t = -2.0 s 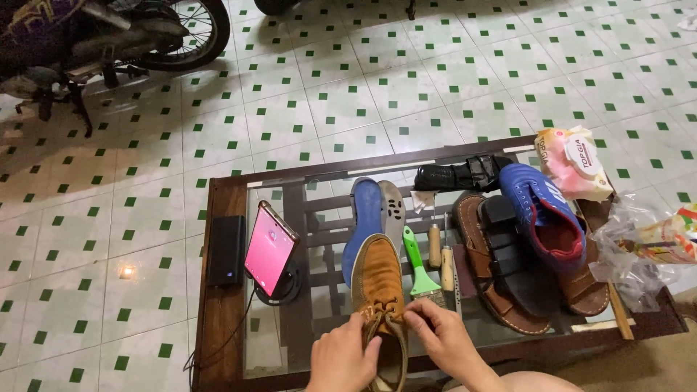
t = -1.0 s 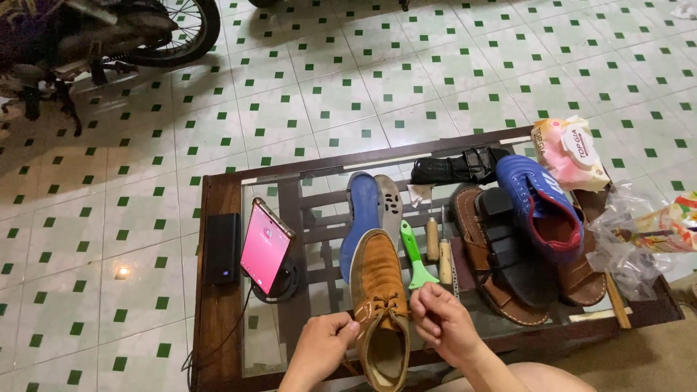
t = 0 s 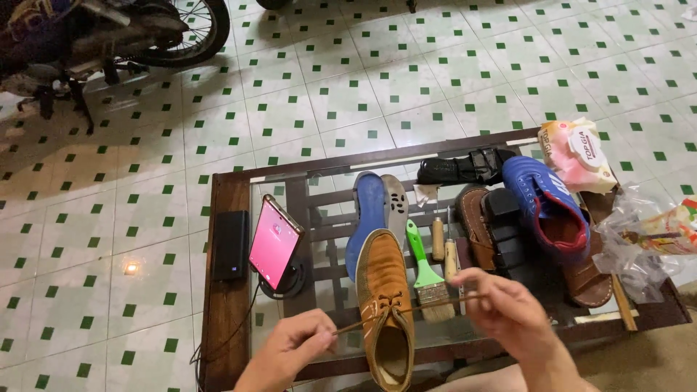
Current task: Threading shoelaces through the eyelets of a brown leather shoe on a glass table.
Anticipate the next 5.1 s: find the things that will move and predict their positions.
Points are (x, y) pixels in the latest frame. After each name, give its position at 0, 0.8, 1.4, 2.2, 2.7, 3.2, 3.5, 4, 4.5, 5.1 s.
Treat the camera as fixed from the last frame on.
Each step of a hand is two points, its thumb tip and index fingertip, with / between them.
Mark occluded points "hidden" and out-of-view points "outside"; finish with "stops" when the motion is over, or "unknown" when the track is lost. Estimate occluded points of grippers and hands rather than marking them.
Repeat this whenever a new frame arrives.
brown shoelace: (387, 307) (404, 332) (413, 338) (389, 305) (390, 303) (381, 306) (385, 306) (397, 308) (400, 308) (395, 313)
left hand: (332, 333)/(326, 355) (428, 371)/(451, 317) (405, 273)/(363, 192) (378, 309)/(387, 305) (383, 309)/(378, 311) (368, 300)/(363, 305) (366, 301)/(363, 305) (365, 300)/(362, 306) (384, 313)/(391, 305) (337, 339)/(329, 344)
right hand: (486, 295)/(472, 307) (447, 284)/(444, 264) (458, 277)/(449, 268) (400, 305)/(394, 301) (404, 303)/(394, 299) (391, 310)/(386, 307) (393, 308)/(405, 313) (590, 286)/(581, 308) (397, 338)/(418, 330) (414, 335)/(427, 334)

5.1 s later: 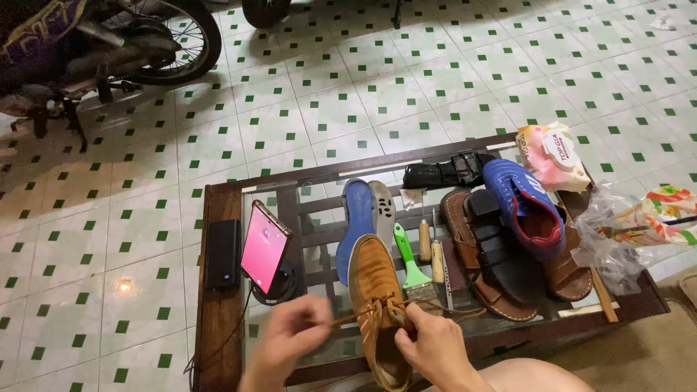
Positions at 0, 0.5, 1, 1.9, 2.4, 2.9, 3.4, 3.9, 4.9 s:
brown leather shoe: (378, 310) (376, 311) (378, 309) (381, 315) (385, 331) (382, 331) (384, 328) (388, 355) (388, 355)
brown shoelace: (380, 306) (373, 307) (372, 304) (395, 301) (388, 304) (382, 308) (396, 302) (386, 316) (383, 341)
left hand: (326, 332)/(318, 338) (338, 356)/(320, 330) (372, 320)/(363, 307) (381, 309)/(371, 309) (364, 289)/(362, 305) (328, 321)/(318, 333) (383, 310)/(378, 305) (256, 285)/(273, 291) (360, 189)/(379, 192)
right hand: (404, 332)/(416, 331) (389, 304)/(382, 292) (380, 300)/(398, 301) (402, 339)/(417, 313) (428, 291)/(418, 319) (403, 296)/(402, 297) (407, 298)/(402, 303) (416, 289)/(422, 306) (443, 251)/(419, 254)

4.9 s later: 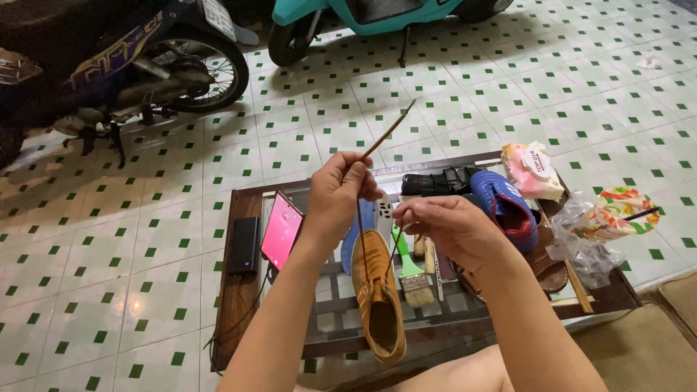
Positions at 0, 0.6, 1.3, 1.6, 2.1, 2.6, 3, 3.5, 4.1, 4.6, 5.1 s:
left hand: (359, 163)/(372, 166) (364, 150)/(372, 152) (370, 134)/(374, 136) (374, 136)/(378, 135) (374, 126)/(377, 128) (377, 123)/(381, 123) (371, 122)/(376, 124) (342, 143)/(347, 142) (389, 121)/(391, 117) (392, 120)/(394, 114) (307, 185)/(314, 187)
right hand: (418, 207)/(401, 213) (400, 184)/(381, 170) (394, 140)/(391, 129) (396, 129)/(393, 125) (402, 139)/(395, 137) (402, 123)/(396, 120) (399, 127)/(392, 124) (406, 136)/(398, 135) (405, 124)/(397, 118) (405, 123)/(398, 116) (442, 167)/(438, 169)

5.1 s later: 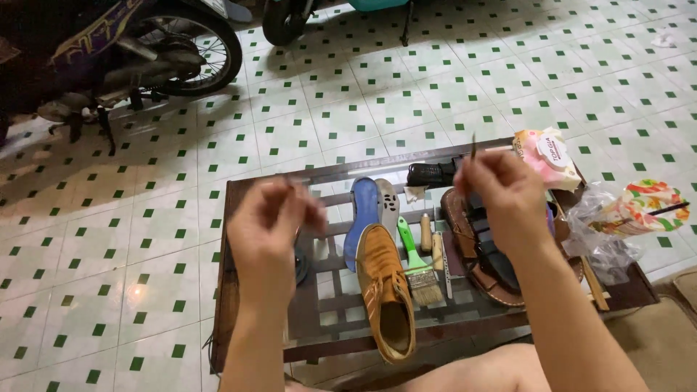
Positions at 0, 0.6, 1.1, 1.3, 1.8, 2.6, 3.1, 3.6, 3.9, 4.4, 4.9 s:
brown leather shoe: (384, 293) (381, 277) (380, 280) (381, 281) stops
brown shoelace: (384, 280) (390, 277) (391, 280) (393, 281) (396, 284) (390, 285) (390, 283) (390, 284) (390, 286) (383, 277) (370, 284)
left hand: (307, 191)/(316, 193) (380, 281)/(384, 283) (381, 285)/(383, 289) (384, 285)/(386, 290) (393, 289)/(395, 289) (386, 295)/(373, 265) (376, 298)/(366, 271) (375, 299)/(364, 271) (375, 299)/(362, 274) (369, 302)/(369, 292) (365, 303)/(370, 292)
right hand: (462, 165)/(457, 168) (416, 260)/(410, 258) (412, 265)/(408, 267) (412, 268)/(409, 270) (409, 272)/(407, 276) (436, 283)/(432, 276) (446, 283)/(440, 259) (435, 295)/(421, 270) (449, 297)/(436, 274) (401, 270)/(391, 262) (384, 289)/(380, 286)

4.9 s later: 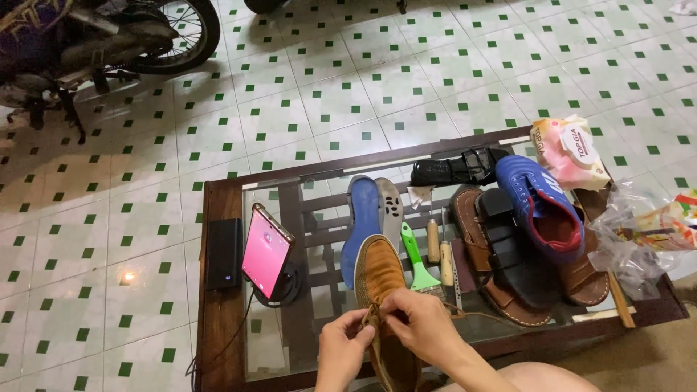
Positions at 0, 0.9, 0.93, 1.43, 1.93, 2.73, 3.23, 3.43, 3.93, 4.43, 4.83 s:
brown shoelace: (376, 310) (372, 306) (372, 306) (381, 312) (394, 321) (401, 309) (402, 310) (401, 309) (400, 312) (397, 306) (397, 304)
left hand: (370, 330)/(374, 314) (366, 311)/(368, 320) (365, 312)/(368, 321) unknown
right hand: (391, 315)/(387, 313) (380, 314)/(378, 313) (380, 313)/(378, 312) (393, 323)/(410, 280) (398, 328)/(415, 315) (410, 327)/(411, 319) (412, 324)/(410, 321) (410, 315)/(409, 323) (442, 312)/(446, 324) (547, 357)/(548, 365) (577, 370)/(585, 385)

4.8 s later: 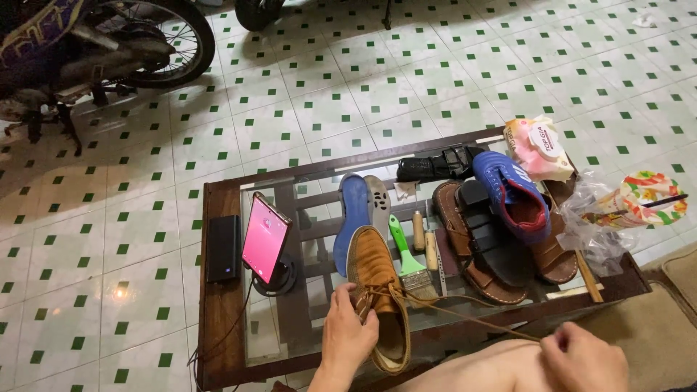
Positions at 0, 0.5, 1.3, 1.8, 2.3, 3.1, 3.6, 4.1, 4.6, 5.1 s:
brown shoelace: (386, 292) (380, 293) (382, 292) (378, 294) (369, 289) (369, 288) (368, 288) (369, 287) (376, 290) (374, 292)
left hand: (371, 313)/(355, 289) (372, 310)/(363, 302) (370, 308)/(366, 300) (366, 310)/(363, 300) (363, 310)/(363, 304) (362, 309)/(362, 302) (363, 309)/(363, 302) (354, 301)/(363, 302) (279, 323)/(296, 320) (284, 361)/(296, 366)
right hand: (548, 339)/(556, 353) (401, 298)/(407, 298) (538, 294)/(548, 313) (482, 309)/(474, 297) (377, 304)/(374, 303) (370, 307)/(373, 309) (370, 307)/(371, 307) (371, 298)/(367, 300) (382, 310)/(401, 304) (388, 311)/(401, 302)

